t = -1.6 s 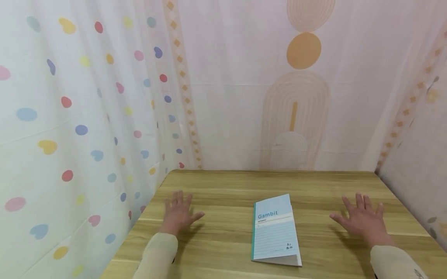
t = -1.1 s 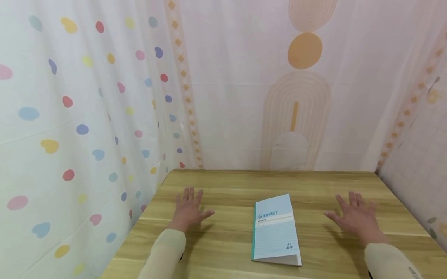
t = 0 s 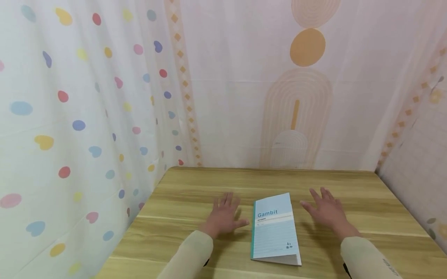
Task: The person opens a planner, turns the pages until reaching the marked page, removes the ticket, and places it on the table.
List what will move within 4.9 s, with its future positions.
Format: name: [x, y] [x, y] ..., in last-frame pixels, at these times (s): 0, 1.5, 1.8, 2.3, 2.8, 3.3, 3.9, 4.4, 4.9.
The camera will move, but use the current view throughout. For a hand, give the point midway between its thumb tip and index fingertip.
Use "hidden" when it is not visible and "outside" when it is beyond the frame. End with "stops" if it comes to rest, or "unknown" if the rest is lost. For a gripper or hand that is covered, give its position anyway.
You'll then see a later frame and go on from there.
light blue Gambit notebook: [275, 229] [275, 232] [275, 230] [275, 229] [273, 231] [268, 231] [257, 230] stops
left hand: [233, 208] [251, 233] [250, 232] [254, 223] [254, 198] [237, 189] [218, 200] [213, 218] [212, 222]
right hand: [294, 195] [279, 202] [277, 199] [269, 189] [257, 182] [257, 203] [264, 220] unknown

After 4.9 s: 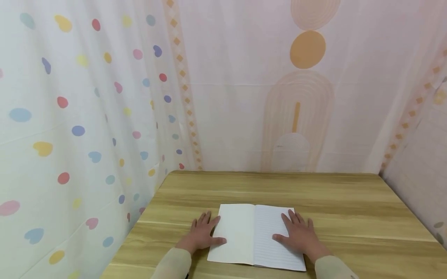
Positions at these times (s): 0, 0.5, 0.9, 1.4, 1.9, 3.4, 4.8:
right hand: [267, 224] [275, 217] [274, 217] unknown

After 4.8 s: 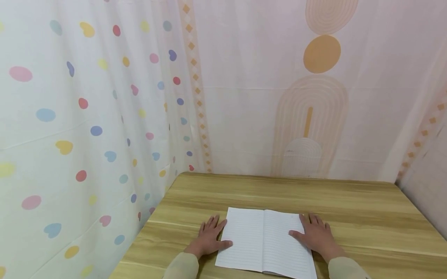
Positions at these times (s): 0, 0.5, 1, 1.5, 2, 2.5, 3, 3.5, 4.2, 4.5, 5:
right hand: [284, 222] [280, 222] [274, 200] [244, 213] [242, 239] [279, 222] [283, 222] [282, 222] [279, 217] [273, 207] [256, 199]

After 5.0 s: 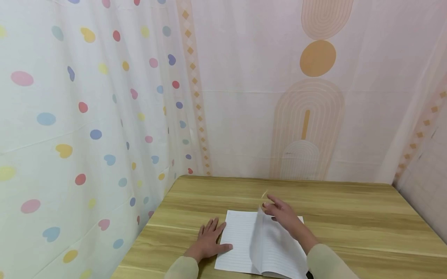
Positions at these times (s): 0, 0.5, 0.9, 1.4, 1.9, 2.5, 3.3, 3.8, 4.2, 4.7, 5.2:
left hand: [219, 232] [214, 224] [218, 232] [219, 232] unknown
right hand: [255, 201] [239, 243] [245, 236] [282, 224] [284, 223] [279, 224] [267, 207] [245, 222] [243, 239] [248, 237] [283, 225]

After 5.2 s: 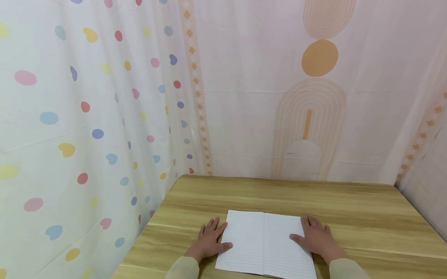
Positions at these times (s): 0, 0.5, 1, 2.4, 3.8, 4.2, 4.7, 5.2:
right hand: [284, 225] [284, 225] [280, 225] [262, 209] [263, 233] [284, 225] stops

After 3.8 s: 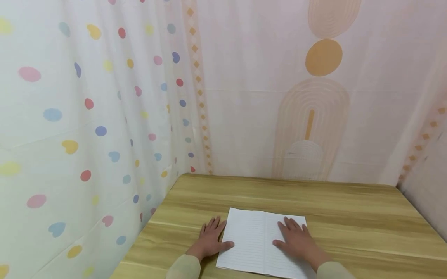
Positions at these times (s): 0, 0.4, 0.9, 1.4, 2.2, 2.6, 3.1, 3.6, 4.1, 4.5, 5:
yellow paper ticket: hidden hidden hidden hidden hidden [282, 232] [282, 232] [282, 232] [278, 243] stops
left hand: [220, 229] [220, 230] [219, 229] [221, 230] [220, 230] [220, 230] [215, 221] [221, 231] stops
right hand: [265, 230] [286, 223] [286, 223] [284, 224] [271, 208] [257, 212] [245, 241] [245, 239] [266, 221] [274, 222] [272, 225]

